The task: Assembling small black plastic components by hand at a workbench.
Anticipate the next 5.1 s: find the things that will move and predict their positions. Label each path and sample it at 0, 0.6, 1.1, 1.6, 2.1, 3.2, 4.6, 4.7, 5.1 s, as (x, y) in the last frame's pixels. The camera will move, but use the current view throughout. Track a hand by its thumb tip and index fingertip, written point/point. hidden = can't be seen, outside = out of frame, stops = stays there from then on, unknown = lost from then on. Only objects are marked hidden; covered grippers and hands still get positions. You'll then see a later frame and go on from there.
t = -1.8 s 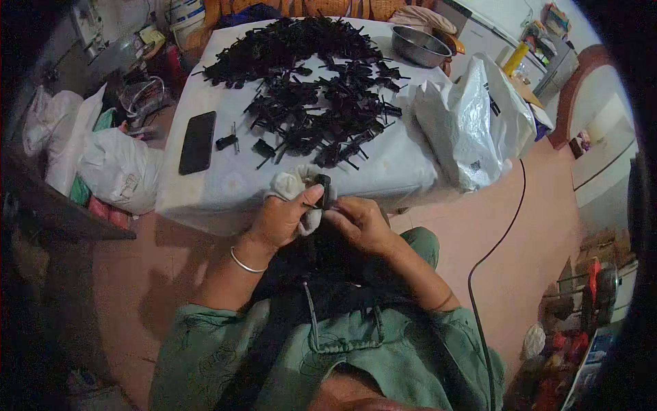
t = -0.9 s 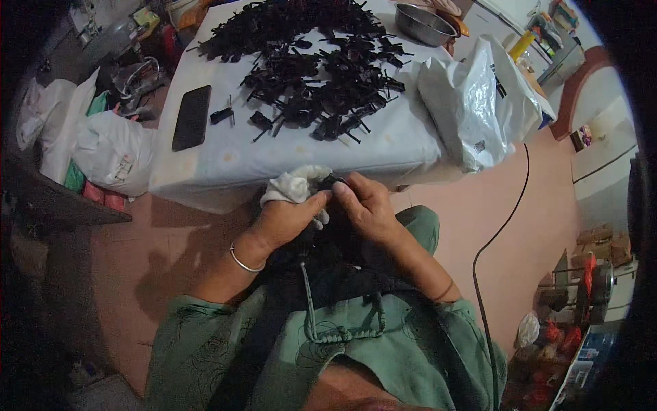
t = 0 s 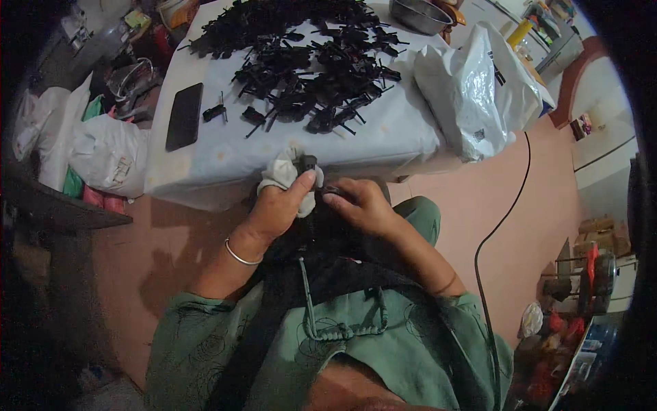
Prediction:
black plastic part: (308, 166) (317, 180) (320, 176) hidden hidden hidden hidden hidden hidden
black plastic part: (320, 121) (320, 121) (320, 121) (320, 121) (324, 119) (310, 178) (308, 157) (303, 158) (319, 170)
left hand: (308, 170)/(313, 169) (320, 192)/(328, 176) (325, 186)/(328, 178) (333, 193)/(335, 171) (327, 169)/(328, 164) (307, 160)/(322, 167) (315, 165)/(312, 143) (313, 167)/(312, 155) (318, 179)/(323, 160)
right hand: (328, 198)/(329, 191) (330, 189)/(334, 196) (324, 182)/(324, 192) (353, 138)/(361, 137) (327, 132)/(344, 129) (336, 180)/(327, 163) (332, 171)/(329, 171) (334, 186)/(332, 177) (328, 182)/(329, 183)

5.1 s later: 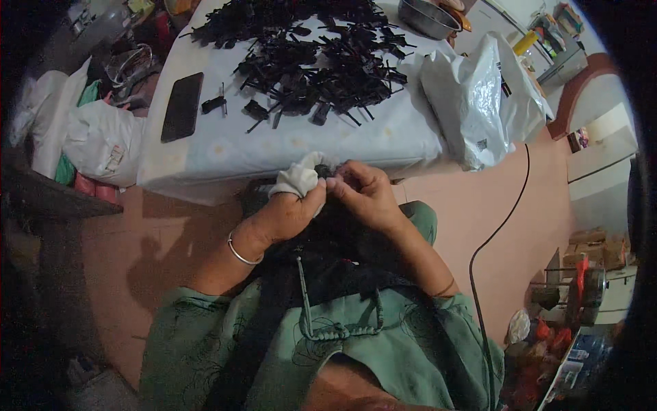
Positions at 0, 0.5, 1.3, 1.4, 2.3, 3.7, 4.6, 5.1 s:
black plastic part: hidden hidden (330, 150) (337, 157) (315, 152) hidden hidden hidden
black plastic part: hidden hidden hidden hidden hidden hidden (350, 162) (337, 167)
left hand: (321, 180)/(327, 161) (331, 189)/(336, 171) (330, 160)/(331, 145) (332, 170)/(334, 155) (321, 164)/(321, 143) (334, 183)/(338, 167) (343, 173)/(346, 155) (338, 176)/(341, 161)
right hand: (330, 183)/(331, 184) (340, 171)/(342, 184) (335, 178)/(337, 172) (335, 169)/(339, 173) (340, 185)/(338, 178) (350, 154)/(355, 164) (349, 170)/(356, 171) (337, 168)/(334, 180)

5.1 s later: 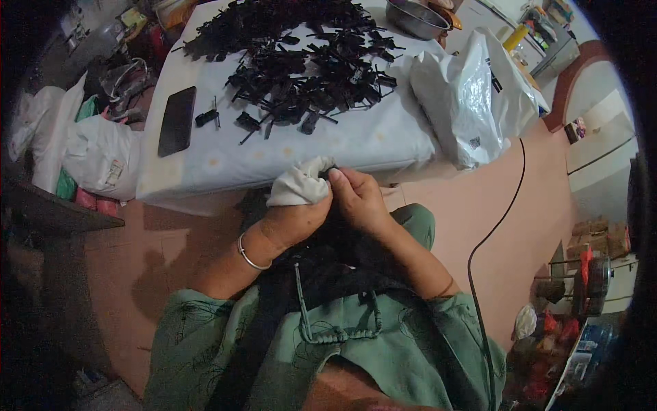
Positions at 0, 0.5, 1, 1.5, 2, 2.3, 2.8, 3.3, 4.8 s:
black plastic part: (328, 173) (324, 174) (313, 166) (321, 173) hidden hidden hidden hidden hidden
black plastic part: (308, 122) (308, 122) (308, 122) (308, 122) (308, 122) (315, 130) (323, 164) (325, 174) (316, 181)
left hand: (329, 182)/(331, 167) (324, 184)/(323, 169) (316, 179)/(317, 162) (321, 183)/(325, 168) (325, 188)/(325, 171) (310, 170)/(305, 158) (315, 173)/(317, 155) (324, 187)/(323, 167) (315, 189)/(312, 173)
right hand: (329, 174)/(327, 186) (327, 175)/(324, 191) (336, 186)/(336, 188) (326, 180)/(332, 193) (339, 127)/(349, 129) (339, 145)/(347, 145) (320, 182)/(335, 184) (330, 179)/(332, 189) (320, 181)/(314, 198)

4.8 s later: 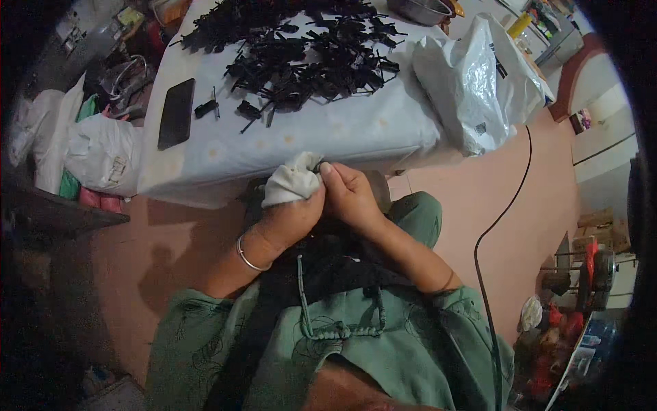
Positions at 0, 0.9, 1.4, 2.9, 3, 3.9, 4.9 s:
black plastic part: (320, 166) (314, 172) (302, 162) (304, 168) (303, 168) hidden hidden
black plastic part: hidden hidden hidden hidden hidden (302, 104) (327, 132)
left hand: (320, 176)/(317, 160) (315, 176)/(313, 156) (307, 173)/(308, 154) (306, 180)/(312, 167) (309, 180)/(313, 169) (310, 178)/(312, 164) (279, 144)/(281, 132)
right hand: (325, 168)/(319, 185) (320, 175)/(317, 188) (330, 197)/(329, 192) (312, 178)/(310, 188) (311, 177)/(310, 189) (305, 108)/(310, 99) (337, 143)/(339, 132)

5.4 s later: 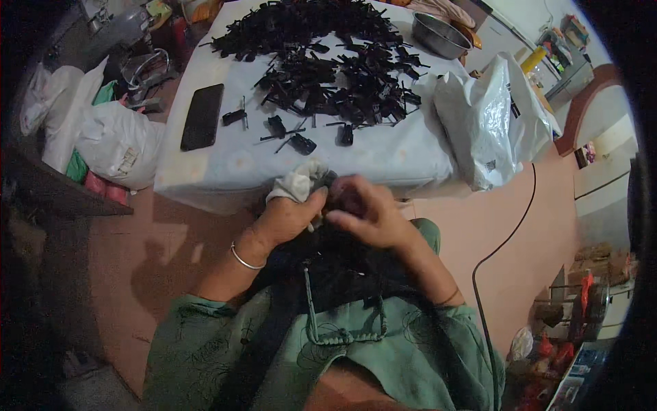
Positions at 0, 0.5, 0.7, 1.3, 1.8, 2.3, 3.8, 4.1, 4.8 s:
black plastic part: (346, 135) (346, 135) (346, 135) (346, 135) (346, 135) (346, 135) (341, 184) (333, 186) (322, 180)
right hand: (333, 214)/(335, 193) (333, 191)/(340, 199) (334, 185)/(329, 199) (338, 194)/(340, 199) (331, 193)/(333, 202) (328, 194)/(328, 203) (337, 186)/(347, 192) (333, 190)/(330, 201) (337, 202)/(338, 201)

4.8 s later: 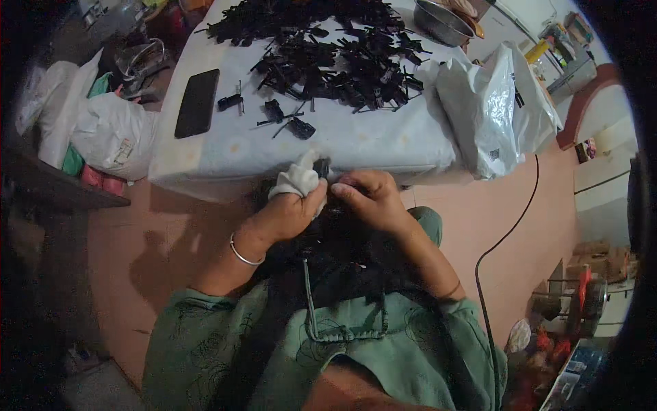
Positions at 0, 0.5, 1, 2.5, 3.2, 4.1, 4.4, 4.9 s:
black plastic part: (301, 127) (301, 127) (301, 128) (330, 170) (326, 171) (317, 173) stops
left hand: (323, 184)/(324, 162) (324, 186)/(329, 166) (326, 190)/(328, 179) (328, 182)/(330, 168) (320, 178)/(325, 165) (322, 183)/(329, 168) (318, 182)/(324, 166) (321, 189)/(325, 171)
right hand: (337, 190)/(338, 188) (328, 180)/(332, 191) (313, 144)/(326, 130) (329, 172)/(319, 184) (342, 190)/(345, 182) (331, 181)/(335, 188) (327, 179)/(330, 190) (322, 179)/(323, 191)

